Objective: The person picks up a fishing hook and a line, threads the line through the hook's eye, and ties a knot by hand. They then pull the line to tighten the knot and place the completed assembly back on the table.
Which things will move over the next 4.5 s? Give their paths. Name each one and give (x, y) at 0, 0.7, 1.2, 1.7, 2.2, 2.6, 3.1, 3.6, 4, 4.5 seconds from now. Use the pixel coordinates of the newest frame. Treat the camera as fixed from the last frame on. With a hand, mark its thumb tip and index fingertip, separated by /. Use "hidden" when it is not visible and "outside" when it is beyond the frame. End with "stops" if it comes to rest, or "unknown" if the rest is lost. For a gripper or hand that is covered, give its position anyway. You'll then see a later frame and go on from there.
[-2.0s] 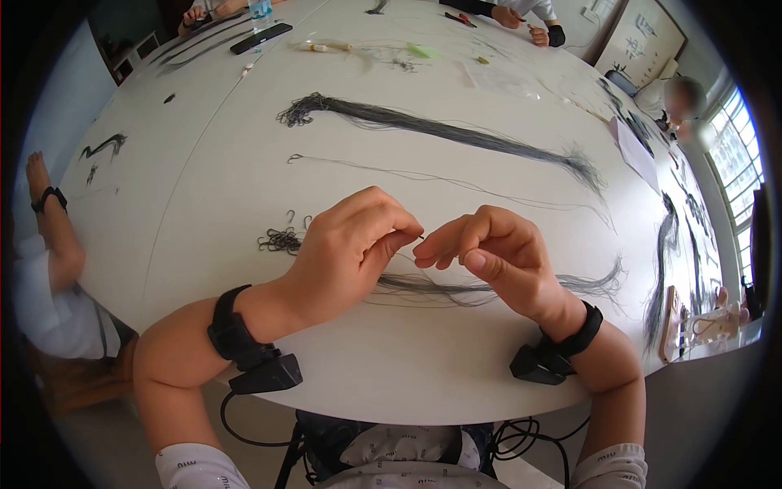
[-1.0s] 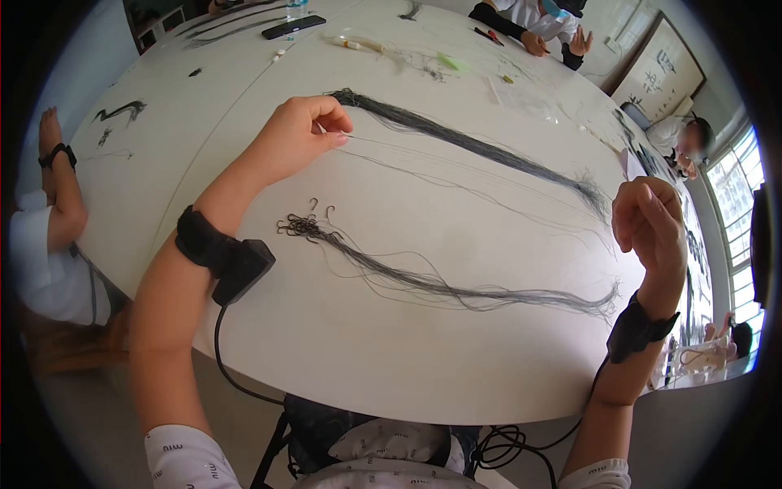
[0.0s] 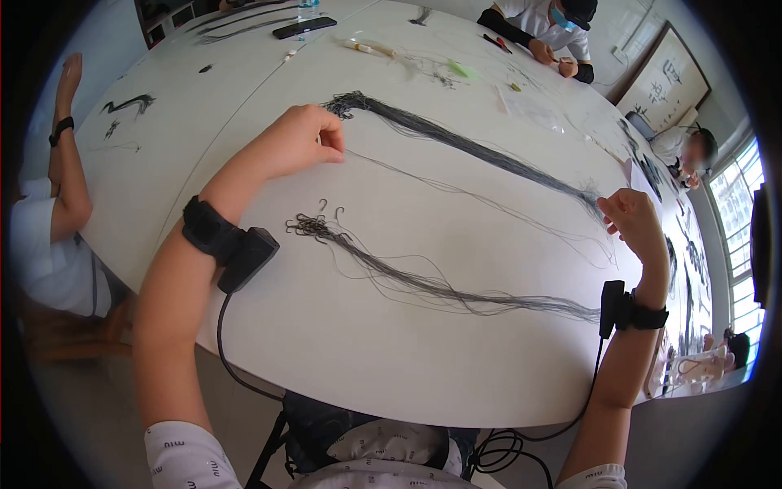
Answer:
fishing hook with thin line: (338, 213) (345, 206) (354, 195) (356, 202) (430, 216) (454, 251) (447, 257) (444, 272) (443, 275) (441, 278)
left hand: (337, 157)/(334, 147) (349, 204)/(349, 197) (348, 199)/(344, 192) (345, 195)/(341, 192) (419, 224)/(425, 222) (453, 248)/(453, 261) (444, 265)/(439, 270) (441, 277)/(433, 280) unknown
right hand: (598, 202)/(611, 220) (563, 221)/(578, 226) (553, 230)/(568, 234) (539, 237)/(554, 238) (494, 232)/(485, 216) (466, 254)/(458, 250) (576, 188)/(561, 201) (747, 239)/(751, 228) (750, 266)/(752, 256) (753, 290)/(753, 284)

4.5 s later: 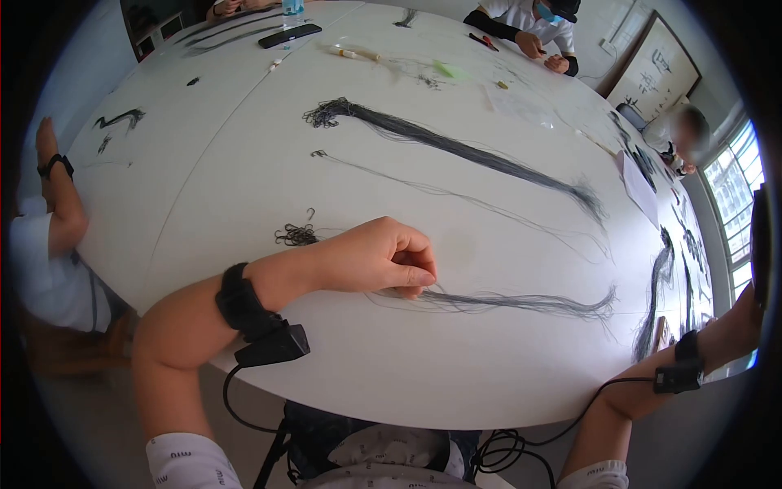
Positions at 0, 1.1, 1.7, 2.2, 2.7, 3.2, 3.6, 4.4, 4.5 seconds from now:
fishing hook with thin line: (436, 280) (446, 259) (440, 258) (442, 259) (442, 256) (439, 259) (440, 256) (440, 270) (439, 270)
left hand: (433, 282)/(425, 286) (431, 263)/(452, 244) (428, 261)/(436, 257) (432, 268)/(435, 261) (431, 260)/(425, 262) (427, 260)/(430, 261) (426, 256)/(428, 257) (428, 274)/(432, 269) (427, 274)/(431, 269)

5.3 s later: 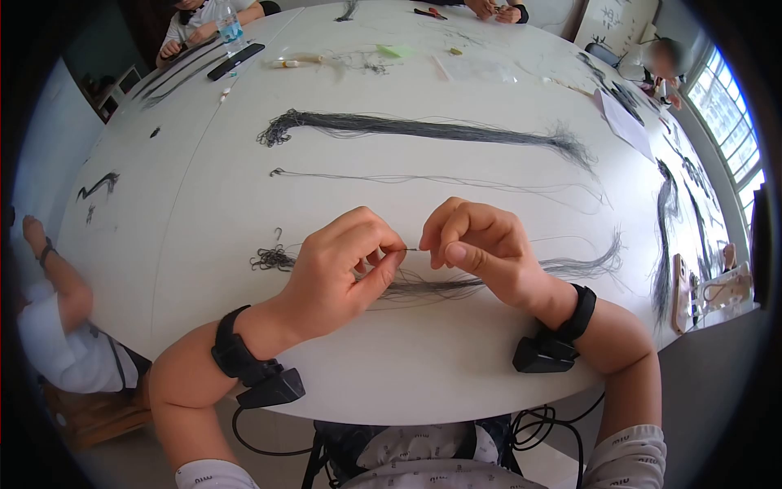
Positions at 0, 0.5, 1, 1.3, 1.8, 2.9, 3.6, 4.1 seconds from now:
fishing hook with thin line: (412, 249) (412, 251) (411, 256) (414, 260) (401, 261) (408, 258) (398, 250) (387, 236)
left hand: (393, 256)/(396, 253) (396, 257)/(395, 256) (392, 260)/(396, 254) (394, 264)/(398, 257) (385, 267)/(383, 265) (393, 263)/(396, 256) (388, 254)/(384, 252) (375, 240)/(370, 237)
right hand: (444, 249)/(442, 256) (443, 246)/(445, 259) (427, 268)/(428, 244) (424, 273)/(421, 255) (455, 213)/(452, 210) (419, 262)/(417, 267) (416, 260)/(411, 269) (415, 278)/(411, 282)

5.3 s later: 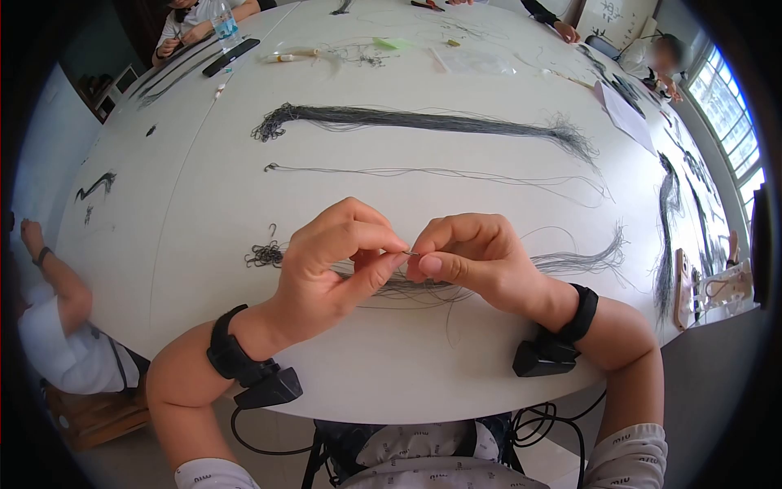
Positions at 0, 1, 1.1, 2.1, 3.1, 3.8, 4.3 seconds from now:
fishing hook with thin line: (409, 253) (412, 261) (411, 260) (416, 274) (268, 168) stops
left hand: (393, 257)/(399, 248) (397, 269)/(400, 260) (397, 267)/(399, 261) (390, 273)/(400, 270) (267, 170)/(264, 171) (259, 167)/(257, 168) (292, 192)/(287, 191)
right hand: (431, 251)/(417, 260) (420, 268)/(418, 264) (420, 266)/(419, 263) (427, 275)/(427, 260) (637, 80)/(623, 102) (578, 141)/(594, 143) (491, 203)/(508, 194)

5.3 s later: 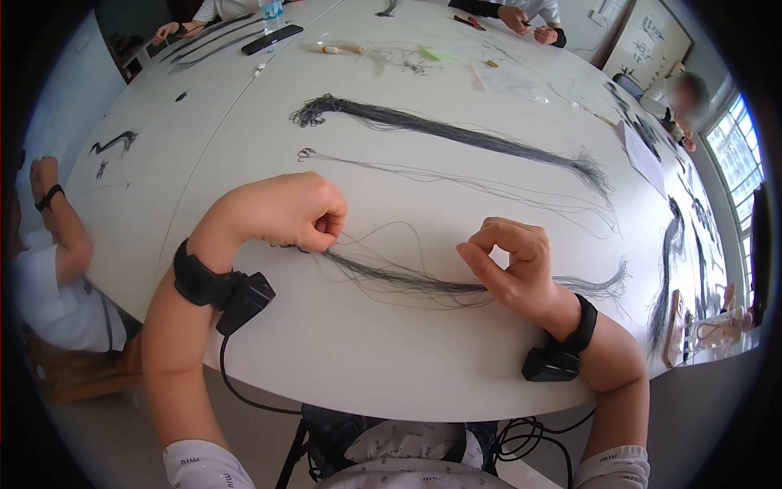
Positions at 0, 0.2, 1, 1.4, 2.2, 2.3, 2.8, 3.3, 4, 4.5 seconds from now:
fishing hook with thin line: (331, 241) (343, 225) (437, 248) (426, 248) (427, 244) (431, 241) (430, 223) (440, 236) (450, 269) (448, 270)
left hand: (327, 242)/(323, 237) (331, 231)/(325, 226) (426, 248)/(435, 243) (420, 250)/(420, 251) (422, 243)/(422, 248) (422, 240)/(424, 245) (415, 229)/(424, 209) (414, 239)/(423, 228) (442, 266)/(457, 255) (439, 272)/(442, 263)
right hand: (466, 250)/(474, 256) (472, 247)/(478, 252) (447, 300)/(430, 287) (603, 167)/(581, 183) (529, 233)/(525, 236) (516, 242)/(513, 244) (568, 267)/(573, 278) (623, 232)/(636, 236) (466, 282)/(467, 270) (470, 271)/(468, 269)

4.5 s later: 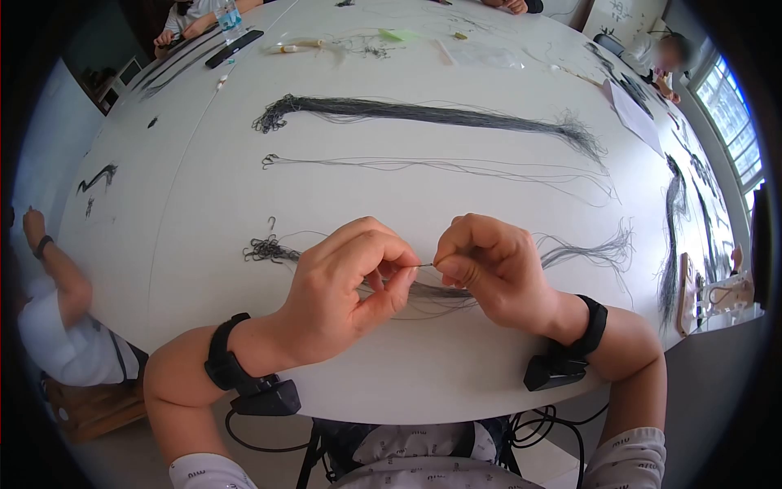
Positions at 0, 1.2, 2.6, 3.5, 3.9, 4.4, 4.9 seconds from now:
fishing hook with thin line: (425, 265) (429, 285) (425, 270) (418, 265) (426, 261) (430, 265) (430, 274)
left hand: (407, 273)/(408, 264) (402, 285)/(410, 280) (410, 268)/(415, 265) (401, 266)/(402, 258) (409, 269)/(416, 256) (412, 278)/(420, 262) (419, 286)/(421, 268)
right hand: (445, 267)/(442, 265) (447, 276)/(447, 274) (438, 269)/(431, 278) (438, 273)/(430, 260) (448, 273)/(437, 277) (451, 272)/(440, 278) (449, 274)/(444, 284)

